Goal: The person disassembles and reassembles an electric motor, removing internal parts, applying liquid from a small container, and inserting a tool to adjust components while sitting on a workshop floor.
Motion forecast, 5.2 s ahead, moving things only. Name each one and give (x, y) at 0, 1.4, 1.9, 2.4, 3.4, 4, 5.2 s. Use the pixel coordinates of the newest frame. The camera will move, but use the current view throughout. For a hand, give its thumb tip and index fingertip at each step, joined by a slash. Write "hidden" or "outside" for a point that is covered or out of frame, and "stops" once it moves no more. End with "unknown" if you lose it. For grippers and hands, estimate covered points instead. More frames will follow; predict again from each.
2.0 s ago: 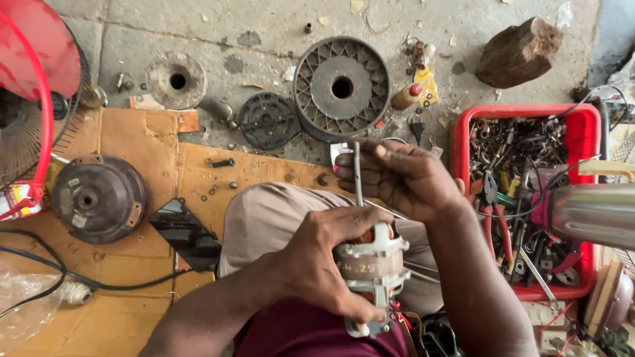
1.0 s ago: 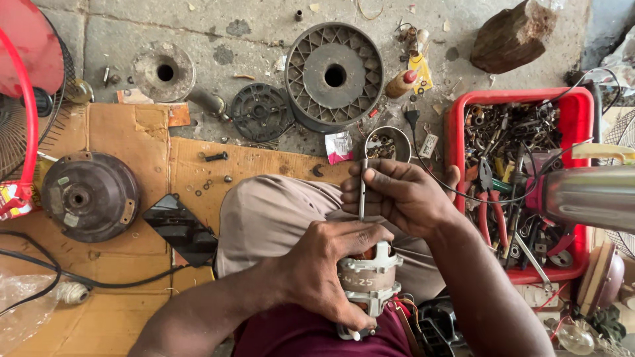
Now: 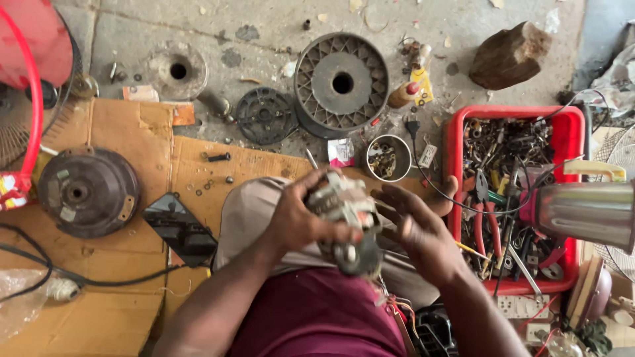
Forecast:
motor stator with copper windings: (339, 201) (324, 200) (324, 193) (335, 201) (336, 194) stops
rotor with long steel shaft: (313, 162) (285, 178) (287, 169) (306, 179) (347, 199) stops
metal motor end cover with gearbox: (357, 246) (349, 212) (345, 205) (356, 210) (380, 256) (353, 218) (348, 217)
left hand: (357, 239)/(350, 180) (317, 172)/(324, 171) (316, 161)/(326, 162) (334, 169)/(323, 172) (324, 166)/(330, 167) (315, 169)/(325, 166) (317, 169)/(325, 168)
right hand: (392, 217)/(383, 185) (337, 240)/(367, 188) (334, 230)/(366, 184) (344, 231)/(376, 195) (378, 281)/(400, 231) (349, 221)/(355, 191) (347, 212)/(349, 198)

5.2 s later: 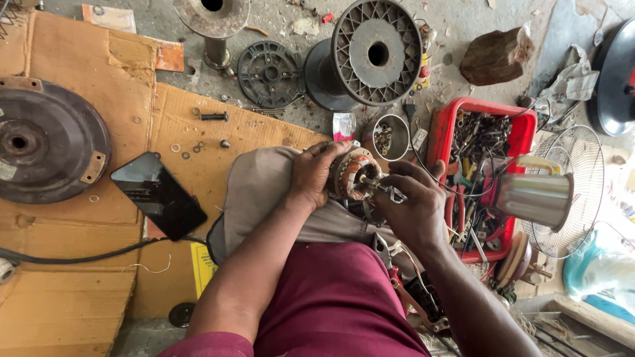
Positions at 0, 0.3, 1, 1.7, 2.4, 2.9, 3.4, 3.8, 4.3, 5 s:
rotor with long steel shaft: (365, 180) (366, 176) (366, 178) (363, 174) (361, 177) (358, 178) (367, 189) (364, 195) (367, 195) (456, 246)
left hand: (343, 146)/(346, 145) (342, 142)/(345, 143) (341, 140)/(345, 142) (343, 138)/(347, 140) (342, 139)/(349, 144) (353, 158)/(348, 142) (351, 158)/(351, 146) (354, 162)/(354, 150) (354, 163)/(357, 152) (350, 161)/(351, 149)
right hand: (380, 194)/(383, 179) (406, 184)/(408, 172) (405, 166)/(407, 160) (377, 182)/(381, 182) (385, 167)/(388, 193) (378, 183)/(375, 204) (395, 205)/(389, 234) (358, 212)/(380, 178) (363, 211)/(375, 186) (459, 265)/(471, 240)

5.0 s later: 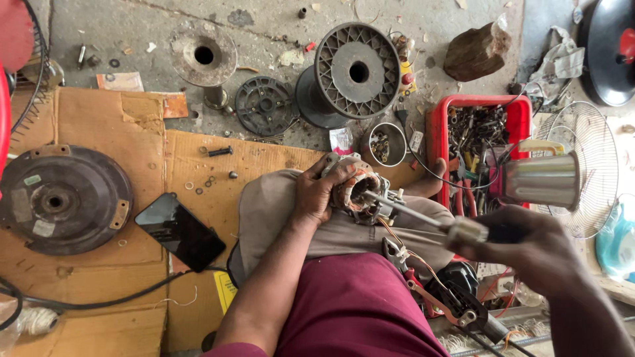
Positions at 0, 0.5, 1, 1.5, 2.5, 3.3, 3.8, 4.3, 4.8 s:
motor stator with copper windings: (355, 187) (356, 195) (355, 189) (353, 187) (355, 182) (355, 179) (343, 180) (343, 191) (350, 189)
rotor with long steel shaft: (463, 233) (406, 112) (363, 76) (370, 69) (361, 65) stops
left hand: (347, 169)/(347, 158) (350, 179)/(350, 162) (349, 173)/(345, 159) (348, 171)/(341, 155) (327, 176)/(332, 162) (339, 194)/(338, 165) (331, 177)/(339, 165) (329, 188)/(329, 167) (335, 176)/(334, 165)
right hand: (467, 250)/(477, 225) (403, 125)/(408, 97) (365, 93)/(368, 51) (379, 87)/(382, 40) (371, 216)/(368, 155) (375, 209)/(363, 153) (347, 209)/(359, 148) (427, 131)/(417, 125) (417, 73)/(400, 77)

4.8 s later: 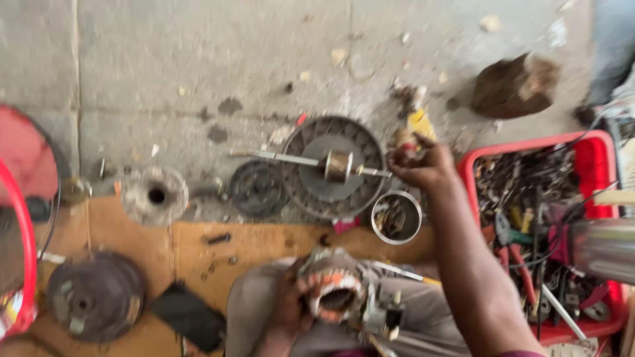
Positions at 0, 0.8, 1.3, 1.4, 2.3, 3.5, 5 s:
motor stator with copper windings: (331, 288) (349, 275) (350, 261) (351, 261) (350, 258) (350, 258) (352, 269)
small oil bottle with red cap: (405, 147) (421, 275) (397, 265) (398, 264) (390, 268) (383, 271) (334, 131)
left hand: (310, 278)/(319, 254) (329, 250)/(350, 250) (336, 239)/(354, 240) (336, 238)/(354, 238) (338, 237)/(355, 236) (339, 237)/(356, 235) (338, 248)/(349, 236)
right hand: (419, 132)/(401, 135) (419, 281)/(421, 255) (388, 280)/(408, 250) (388, 280)/(408, 250) (380, 285)/(404, 254) (371, 286)/(396, 254) (336, 152)/(350, 122)

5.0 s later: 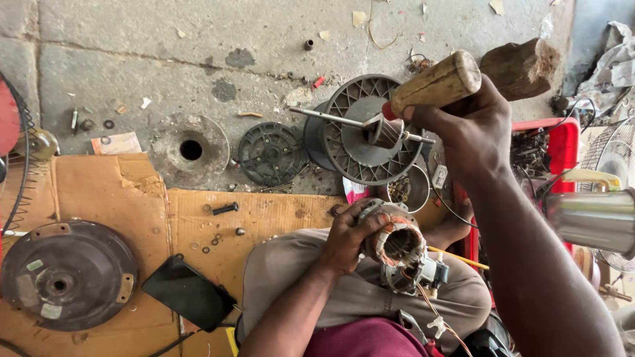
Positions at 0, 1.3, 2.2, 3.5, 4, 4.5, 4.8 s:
motor stator with copper windings: (393, 236) (396, 238) (394, 237) (382, 224) (377, 220) (372, 217) (369, 216)
rotor with long steel shaft: (385, 131) (385, 131) (385, 131) (385, 131) (412, 136) (440, 140) (527, 237)
small oil bottle with red cap: (434, 86) (378, 73) (350, 66) (404, 109) (417, 107) (438, 104) (438, 104)
left hand: (381, 215)/(386, 204) (385, 219)/(388, 207) (384, 219)/(385, 207) (366, 207)/(368, 190) (339, 178)/(340, 157) (317, 128)/(322, 119) (346, 195)/(349, 187)
right hand: (415, 112)/(430, 79) (353, 102)/(370, 66) (321, 94)/(339, 57) (429, 100)/(410, 110) (485, 120)/(480, 128) (505, 144)/(497, 116) (542, 262)/(544, 216)

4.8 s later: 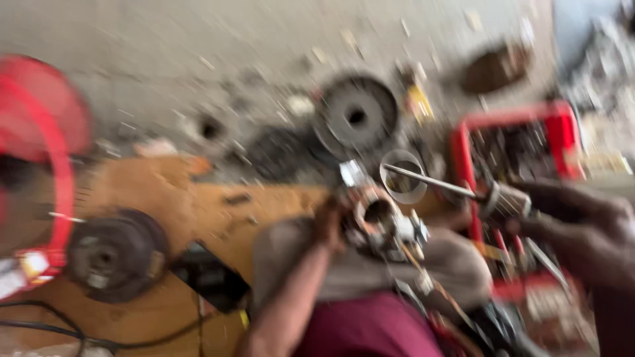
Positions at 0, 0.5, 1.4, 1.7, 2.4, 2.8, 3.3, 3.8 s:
rotor with long steel shaft: (504, 202) (447, 227) (402, 215) (392, 213) stops
left hand: (349, 193)/(352, 189) (362, 190)/(374, 184) (365, 188)/(374, 182) (369, 192)/(376, 187) (367, 190)/(374, 185) (364, 189)/(373, 184) (368, 191)/(373, 184) (370, 192)/(374, 184)
right hand: (520, 221)/(518, 183) (441, 231)/(442, 202) (396, 221)/(394, 201) (382, 221)/(389, 202) (396, 198)/(411, 233) (392, 213)/(399, 212) (394, 209)/(404, 223) (388, 213)/(389, 200)

